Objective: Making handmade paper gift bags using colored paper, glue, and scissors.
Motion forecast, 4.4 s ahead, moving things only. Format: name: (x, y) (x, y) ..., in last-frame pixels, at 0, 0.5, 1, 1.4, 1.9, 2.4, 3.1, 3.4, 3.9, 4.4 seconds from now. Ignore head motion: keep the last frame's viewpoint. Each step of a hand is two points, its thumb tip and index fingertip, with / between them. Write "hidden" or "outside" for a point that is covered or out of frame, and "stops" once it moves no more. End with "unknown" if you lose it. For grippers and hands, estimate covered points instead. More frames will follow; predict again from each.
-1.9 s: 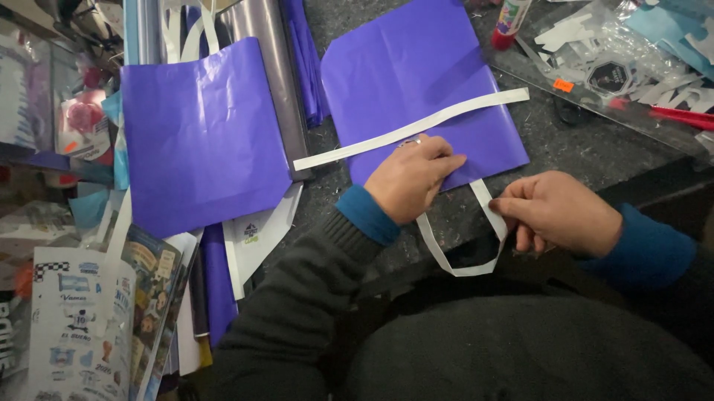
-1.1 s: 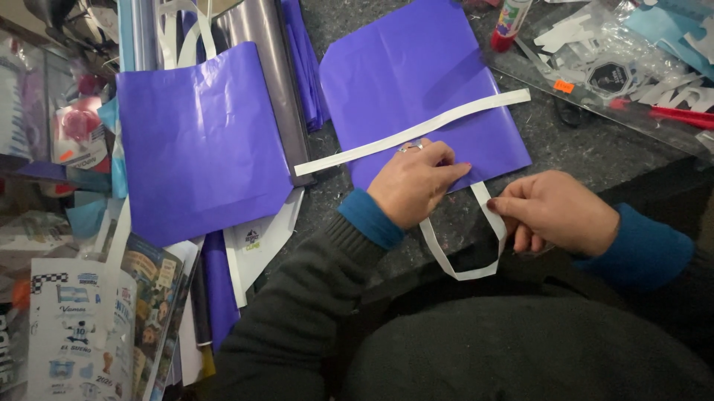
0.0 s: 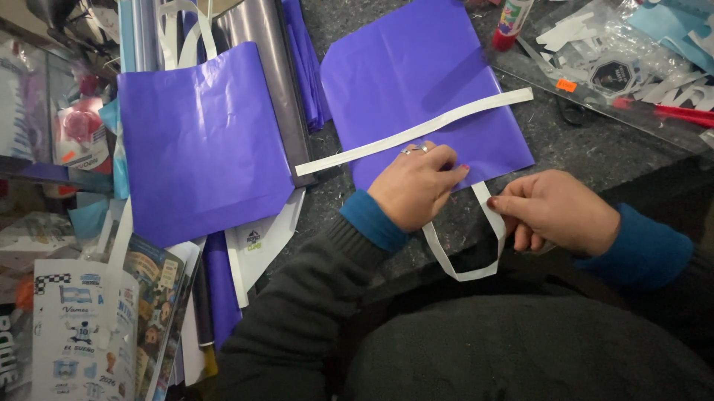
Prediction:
white paper handle strip: (415, 131) (415, 131) (415, 131) (415, 131) (415, 131) (415, 131) (415, 131) (415, 131) (401, 152) (408, 161)
left hand: (451, 188)/(466, 171) (452, 192)/(469, 170) (449, 193)/(478, 170) (441, 198)/(482, 174) (416, 188)/(442, 167) (440, 259)/(431, 190) (439, 255)/(428, 189) (402, 223)/(392, 184) (399, 218)/(395, 192) (375, 184)/(399, 167)
right hand: (490, 200)/(501, 223) (491, 201)/(501, 223) (489, 200)/(500, 222) (509, 187)/(513, 207) (503, 186)/(467, 164) (508, 195)/(462, 169) (500, 191)/(458, 171) (514, 146)/(500, 120) (457, 131)/(438, 122) (481, 202)/(465, 192)

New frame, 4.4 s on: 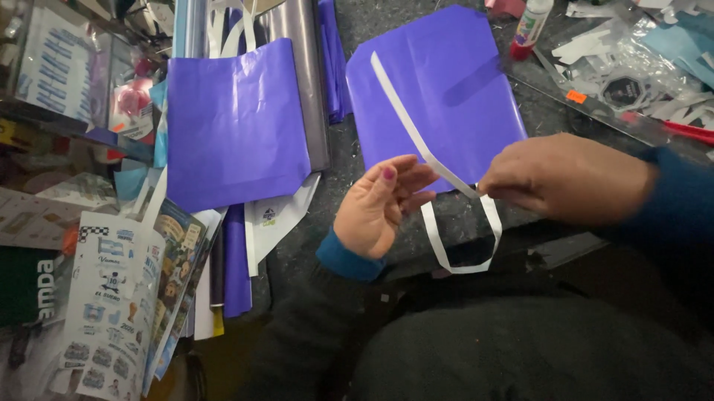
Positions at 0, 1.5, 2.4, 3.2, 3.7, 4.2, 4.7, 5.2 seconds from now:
purple paper gift bag: (435, 100) (435, 100) (435, 100) (440, 106) (396, 89) (490, 6) (485, 69) (467, 108)
white paper handle strip: (426, 154) (479, 245) (495, 228) (601, 219) (610, 226) (619, 228) (602, 221) (568, 185)
left hand: (392, 171)/(417, 159) (438, 189)/(457, 195) (456, 201)/(465, 192) (380, 171)/(373, 181) (324, 88)/(317, 97) (516, 91)/(525, 65) (547, 156)/(540, 147) (403, 113)/(376, 111)
right hand: (493, 201)/(478, 190) (505, 170)/(504, 172) (506, 157)/(506, 162) (634, 133)/(630, 140) (642, 141)/(641, 149) (645, 150)/(637, 164) (634, 131)/(628, 134) (578, 96)/(573, 114)

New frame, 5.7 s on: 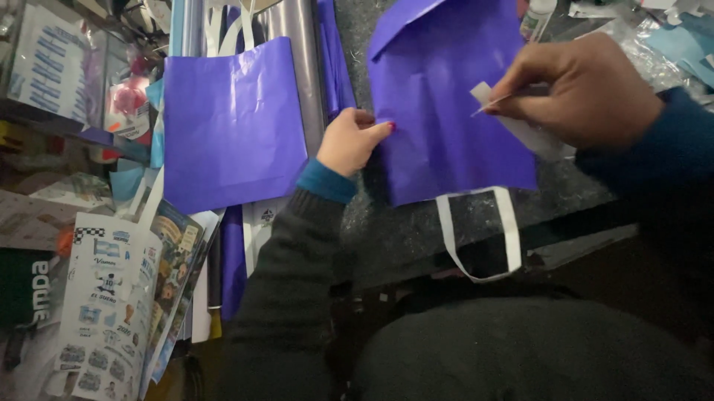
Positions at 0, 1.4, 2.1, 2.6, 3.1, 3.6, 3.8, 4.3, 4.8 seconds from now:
white paper handle strip: (535, 139) (491, 254) (471, 256) (491, 278) (496, 285) (492, 288) (491, 293) (486, 287) (491, 285)
left hand: (393, 129)/(377, 125) (463, 189)/(460, 183) (423, 167)/(428, 178) (435, 196)/(433, 208) (442, 206)/(432, 219) (441, 208)/(430, 218) (440, 211)/(428, 221) (444, 207)/(427, 217) (481, 193)/(482, 170)
right hand: (496, 105)/(504, 103) (469, 165)/(462, 158) (500, 154)/(495, 171) (502, 190)/(493, 202) (496, 201)/(511, 217) (501, 201)/(515, 228) (501, 206)/(516, 230) (494, 197)/(517, 224) (498, 197)/(521, 223)

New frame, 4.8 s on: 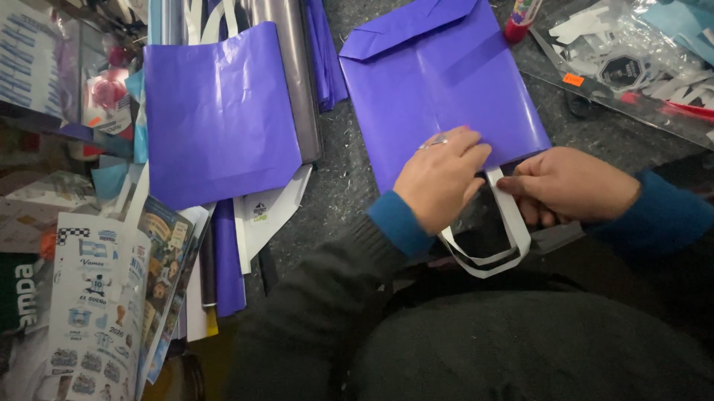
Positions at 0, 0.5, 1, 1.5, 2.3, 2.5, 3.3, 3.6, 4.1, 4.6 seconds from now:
white paper handle strip: (491, 273) (511, 281) (498, 244) (505, 256) (505, 256) (505, 256) (505, 256) (505, 256) (505, 256) (497, 256)
glue stick: (524, 12) (524, 12) (524, 12) (524, 2) (521, 95) (510, 138) (511, 131) (513, 131) (529, 127) (555, 111)
left hand: (480, 179)/(480, 155) (484, 192)/(481, 183) (499, 221)/(488, 196) (503, 229)/(501, 196) (503, 231)/(501, 193) (503, 232)/(501, 196) (507, 233)/(504, 193) (506, 233)/(504, 193) (504, 232)/(503, 192) (458, 273)/(460, 241)
right hand: (496, 183)/(521, 209) (511, 187)/(530, 216) (486, 155)/(505, 174) (527, 12)/(560, 18) (517, 112)/(520, 98) (506, 156)/(506, 141) (504, 150)/(507, 132) (505, 150)/(507, 132) (521, 151)/(519, 135) (557, 120)/(556, 118)

